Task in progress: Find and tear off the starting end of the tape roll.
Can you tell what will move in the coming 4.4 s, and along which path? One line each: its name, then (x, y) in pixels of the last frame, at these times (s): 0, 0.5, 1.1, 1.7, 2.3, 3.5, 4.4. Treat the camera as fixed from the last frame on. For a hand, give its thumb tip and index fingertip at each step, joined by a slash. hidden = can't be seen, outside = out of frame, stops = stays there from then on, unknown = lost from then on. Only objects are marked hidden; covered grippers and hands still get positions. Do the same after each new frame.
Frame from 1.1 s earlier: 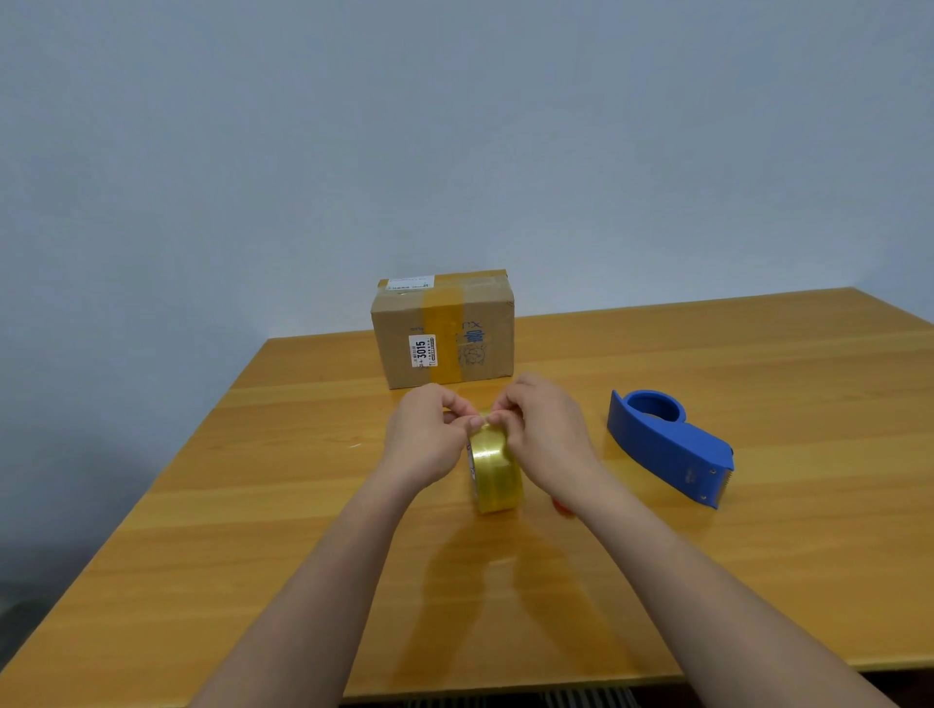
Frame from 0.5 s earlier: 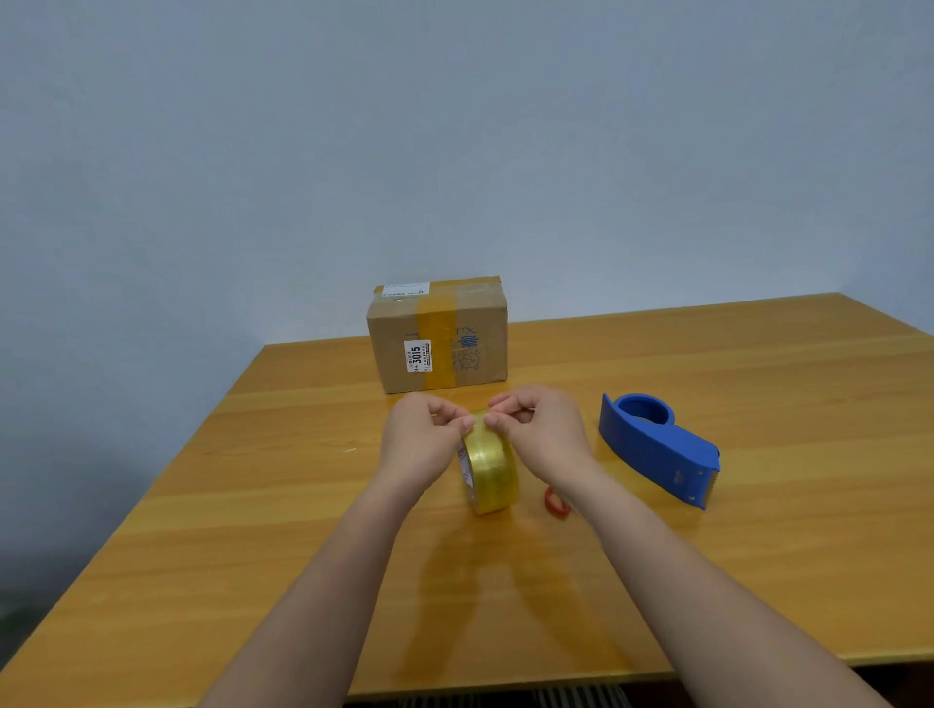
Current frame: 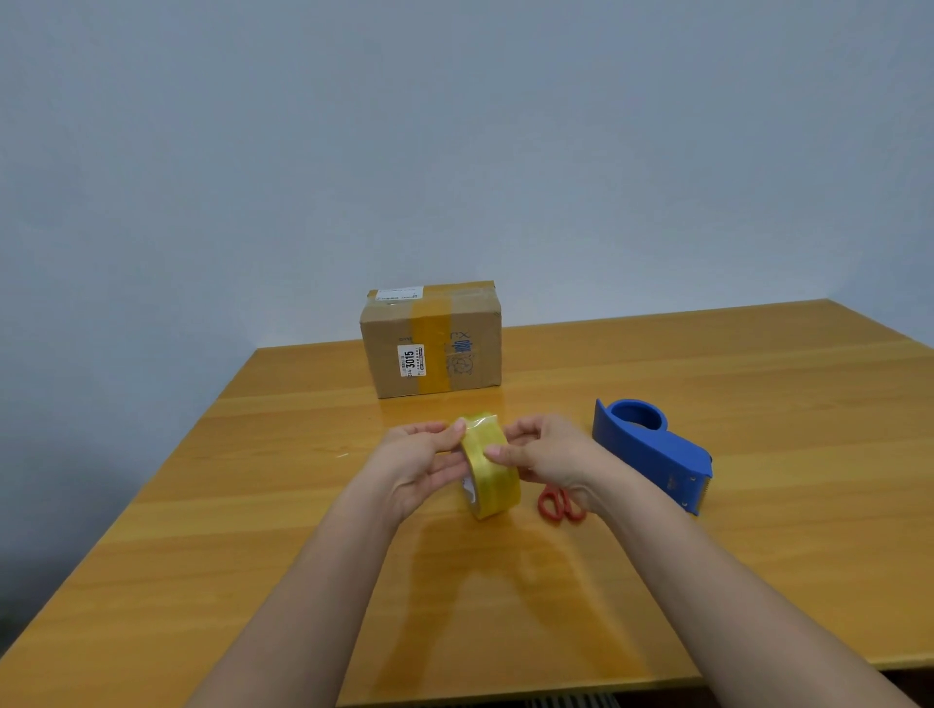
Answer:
clear yellowish tape roll: (489, 466) (508, 391) (492, 394) (495, 401) (495, 401) (503, 394) (507, 393)
red-handled scissors: (559, 496) (559, 496) (559, 496) (557, 485) (545, 485) (410, 421) (434, 415)
left hand: (469, 429)/(456, 427) (451, 393)/(461, 387) (440, 387)/(454, 400) (449, 427)/(460, 427) (480, 453)/(479, 459) (390, 420)/(393, 427) (428, 424)/(431, 417)
right hand: (480, 453)/(488, 442) (522, 400)/(514, 380) (493, 414)/(482, 395) (529, 437)/(558, 449) (529, 479)/(545, 482) (509, 409)/(519, 400) (615, 425)/(606, 404)

